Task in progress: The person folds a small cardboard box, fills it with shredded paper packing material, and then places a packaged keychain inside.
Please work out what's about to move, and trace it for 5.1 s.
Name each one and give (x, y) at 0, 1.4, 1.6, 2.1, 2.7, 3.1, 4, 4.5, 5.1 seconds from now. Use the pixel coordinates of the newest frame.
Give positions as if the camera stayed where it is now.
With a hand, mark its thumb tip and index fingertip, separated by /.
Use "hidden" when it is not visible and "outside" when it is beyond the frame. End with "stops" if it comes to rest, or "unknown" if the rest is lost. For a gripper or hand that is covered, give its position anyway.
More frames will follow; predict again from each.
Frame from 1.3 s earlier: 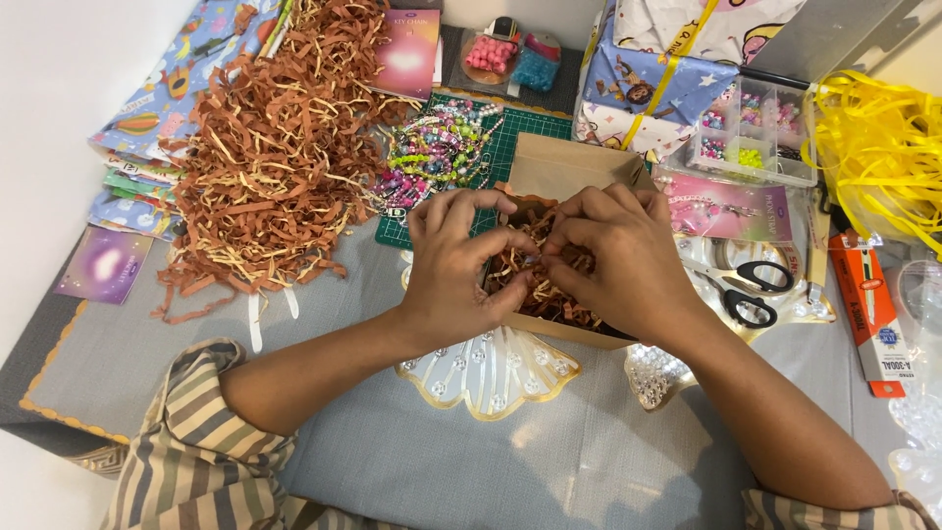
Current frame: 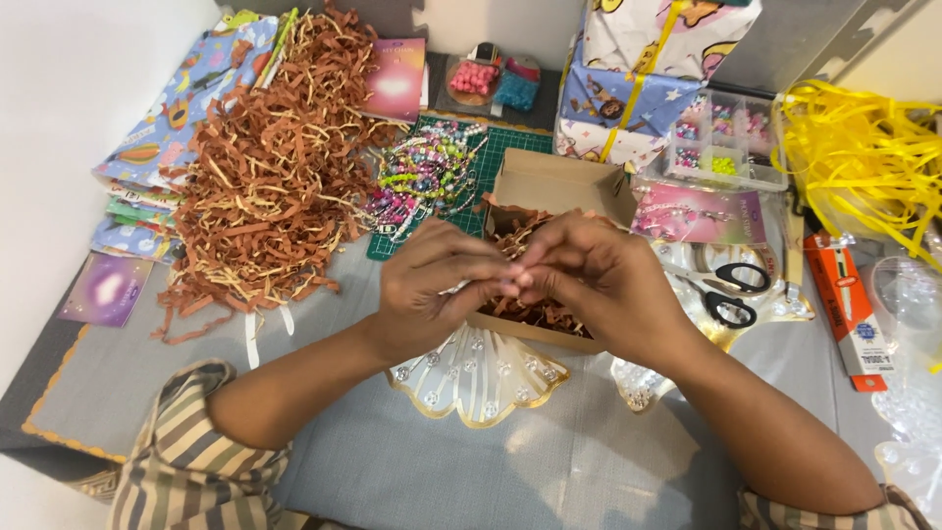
clump of brown shredded paper: (536, 283) (517, 267) (528, 258) (541, 251) (567, 217) (575, 225) (564, 249) (564, 206) (549, 217)
left hand: (514, 284)/(517, 272) (426, 246)/(424, 232) (512, 243)/(505, 197) (521, 266)/(529, 274) (536, 237)/(544, 180) (517, 241)/(520, 205) (536, 267)/(544, 223) (501, 237)/(496, 182) (495, 235)/(505, 177)
right hand: (521, 277)/(521, 264) (561, 305)/(524, 298) (552, 300)/(524, 280) (553, 278)/(543, 239) (573, 249)/(582, 199) (605, 217)/(603, 206) (587, 286)/(604, 223) (614, 250)/(623, 186) (504, 355)/(494, 324)

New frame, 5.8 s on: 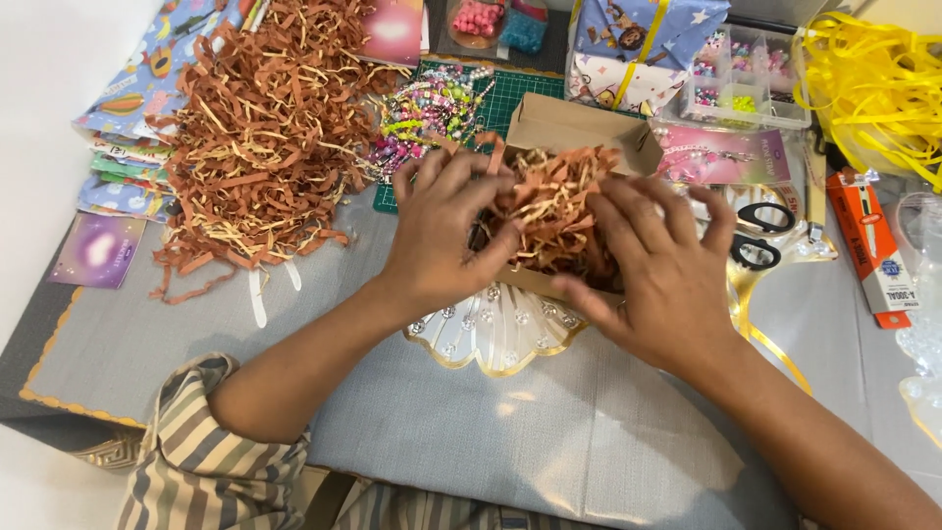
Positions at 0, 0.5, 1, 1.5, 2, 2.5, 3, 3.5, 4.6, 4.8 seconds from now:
small brown cardboard box: (571, 199) (564, 249) (564, 251) (558, 256) stops
clump of brown shredded paper: (553, 211) (550, 285) (550, 293) (561, 247) (544, 227) (550, 264) (546, 260) (563, 226) (547, 269) (528, 242)
left hand: (515, 229)/(522, 183) (527, 257)/(560, 221) (558, 274)/(554, 210) (483, 234)/(497, 204) (466, 185)/(463, 176) (543, 254)/(535, 245) (519, 241)/(532, 227) (492, 221)/(492, 183) (532, 257)/(538, 206) (483, 214)/(486, 163)
right hand: (552, 283)/(589, 195) (563, 355)/(569, 340) (586, 310)/(568, 258) (650, 238)/(640, 217) (652, 239)/(658, 218) (580, 316)/(557, 281) (613, 265)/(595, 239) (674, 224)/(661, 205) (582, 304)/(596, 258) (629, 273)/(613, 260)

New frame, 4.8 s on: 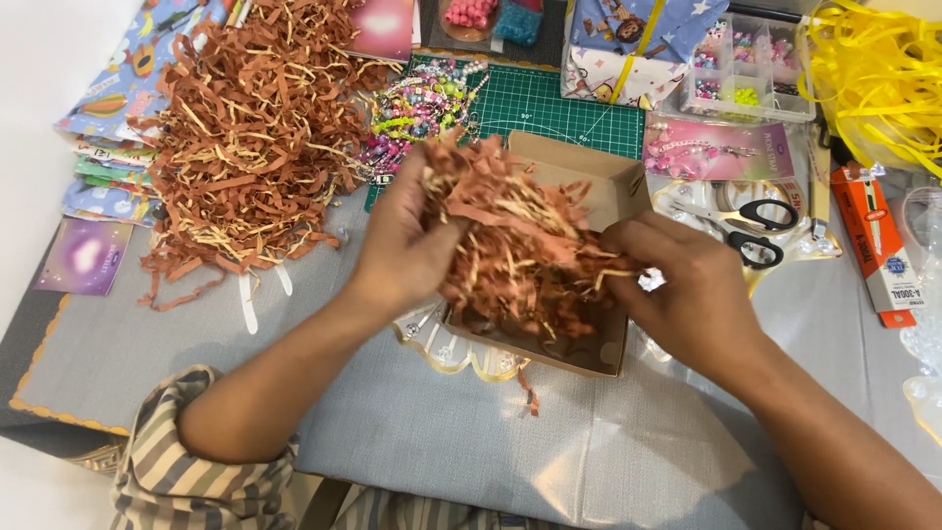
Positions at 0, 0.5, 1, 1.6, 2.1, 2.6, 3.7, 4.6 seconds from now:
small brown cardboard box: (553, 256) (553, 256) (553, 256) (555, 252) (552, 243) (552, 237) (571, 215) (570, 213)
clump of brown shredded paper: (518, 243) (537, 249) (534, 256) (536, 263) (533, 254) (552, 240) (552, 240) (567, 232)
left hand: (473, 213)/(476, 160) (495, 243)/(514, 215) (468, 227)/(487, 187) (508, 289)/(517, 270) (497, 253)/(517, 250) (428, 165)/(449, 178) (440, 162)/(441, 162) (520, 228)/(562, 172)
right hand: (625, 271)/(608, 259) (616, 282)/(600, 237) (623, 281)/(605, 242) (562, 354)/(547, 312) (567, 291)/(576, 249) (620, 197)/(641, 250) (647, 178)/(639, 219) (630, 335)/(634, 320)

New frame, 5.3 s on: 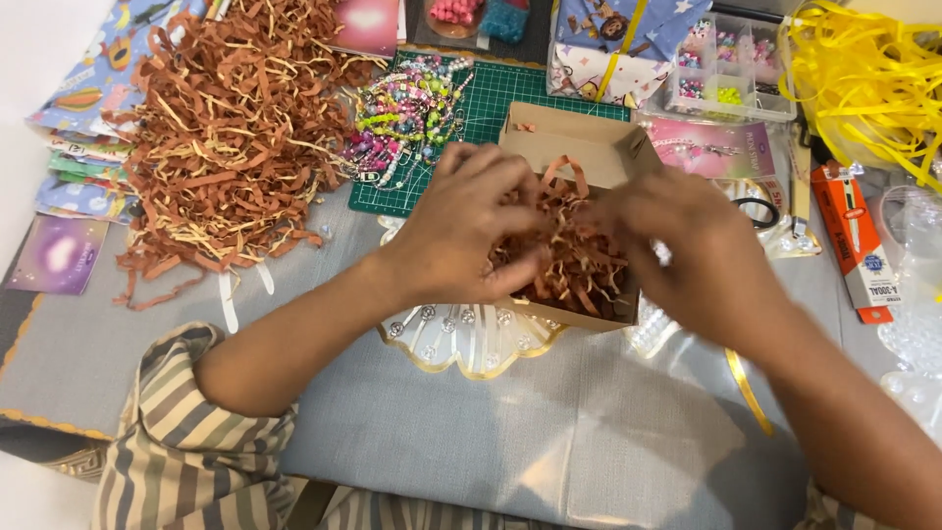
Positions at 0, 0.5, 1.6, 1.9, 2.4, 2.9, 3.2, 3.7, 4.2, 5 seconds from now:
clump of brown shredded paper: (567, 250) (555, 225) (539, 231) (526, 232) (531, 231) (532, 242) (540, 241) (549, 258) (566, 242) (579, 202)
left hand: (536, 258)/(538, 238) (557, 290)/(546, 257) (499, 228)/(505, 191) (455, 184)/(463, 151) (463, 175)/(467, 173) (462, 194)/(472, 192) (489, 200)/(546, 137) (530, 217)/(538, 212) (539, 244)/(551, 191) (551, 268)/(564, 151)
right hand: (628, 228)/(582, 234) (536, 104)/(528, 105) (563, 202)/(549, 201) (557, 275)/(551, 256) (552, 259)/(543, 240) (556, 284)/(565, 268) (552, 272)/(568, 255) (576, 297)/(581, 239) (589, 232)/(583, 195) (591, 246)/(628, 194)

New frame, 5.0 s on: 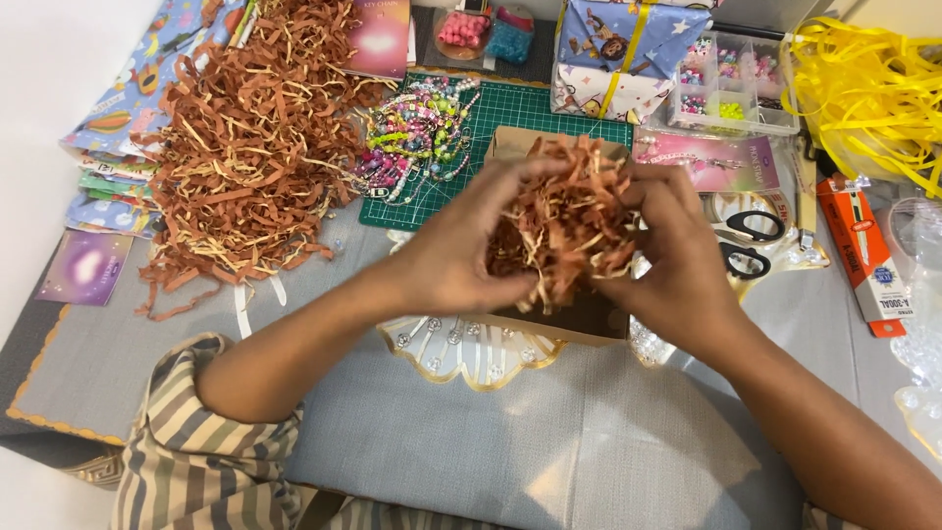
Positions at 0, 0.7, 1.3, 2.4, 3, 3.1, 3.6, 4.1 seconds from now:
clump of brown shredded paper: (567, 221) (544, 227) (548, 225) (556, 258) (561, 226) (558, 231) (575, 218) (558, 223)
left hand: (542, 285)/(554, 171) (512, 232)/(531, 175) (497, 215)/(503, 181) (536, 270)/(544, 221) (484, 216)/(499, 199) (510, 242)/(520, 206) (504, 257)/(495, 230) (550, 299)/(540, 192)
right hand: (584, 262)/(619, 212) (606, 261)/(606, 203) (664, 247)/(644, 201) (582, 288)/(608, 242) (662, 214)/(649, 197) (634, 228)/(621, 206) (631, 221)/(645, 187) (587, 277)/(612, 213)

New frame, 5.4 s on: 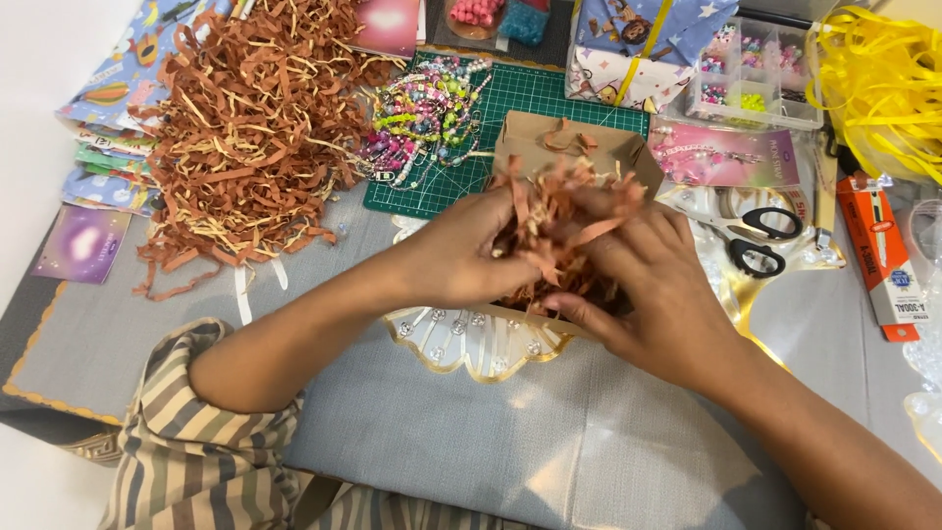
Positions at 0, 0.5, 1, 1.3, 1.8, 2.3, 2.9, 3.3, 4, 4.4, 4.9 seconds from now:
small brown cardboard box: (568, 225) (556, 222) (557, 218) (557, 218) (569, 217) (553, 214) (551, 218) (552, 218) (584, 228) stops
clump of brown shredded paper: (559, 238) (539, 248) (547, 245) (547, 242) (551, 246) (537, 244) (535, 252) (545, 254) (584, 266) (581, 256) (570, 262)
left hand: (543, 260)/(548, 236) (439, 224)/(432, 206) (429, 222)/(423, 237) (516, 226)/(511, 216) (579, 135)/(582, 126) (565, 153)/(574, 173) (625, 171)/(616, 183) (530, 234)/(562, 204) (543, 237)/(589, 199) (507, 277)/(557, 242) (514, 298)/(544, 235)
right hand: (550, 304)/(558, 228) (554, 301)/(604, 298) (581, 264)/(625, 225) (536, 343)/(557, 285) (560, 320)/(581, 297) (543, 319)/(564, 296) (540, 320)/(563, 293) (541, 326)/(566, 295) (642, 278)/(624, 256) (582, 326)/(574, 321) (606, 304)/(609, 287)

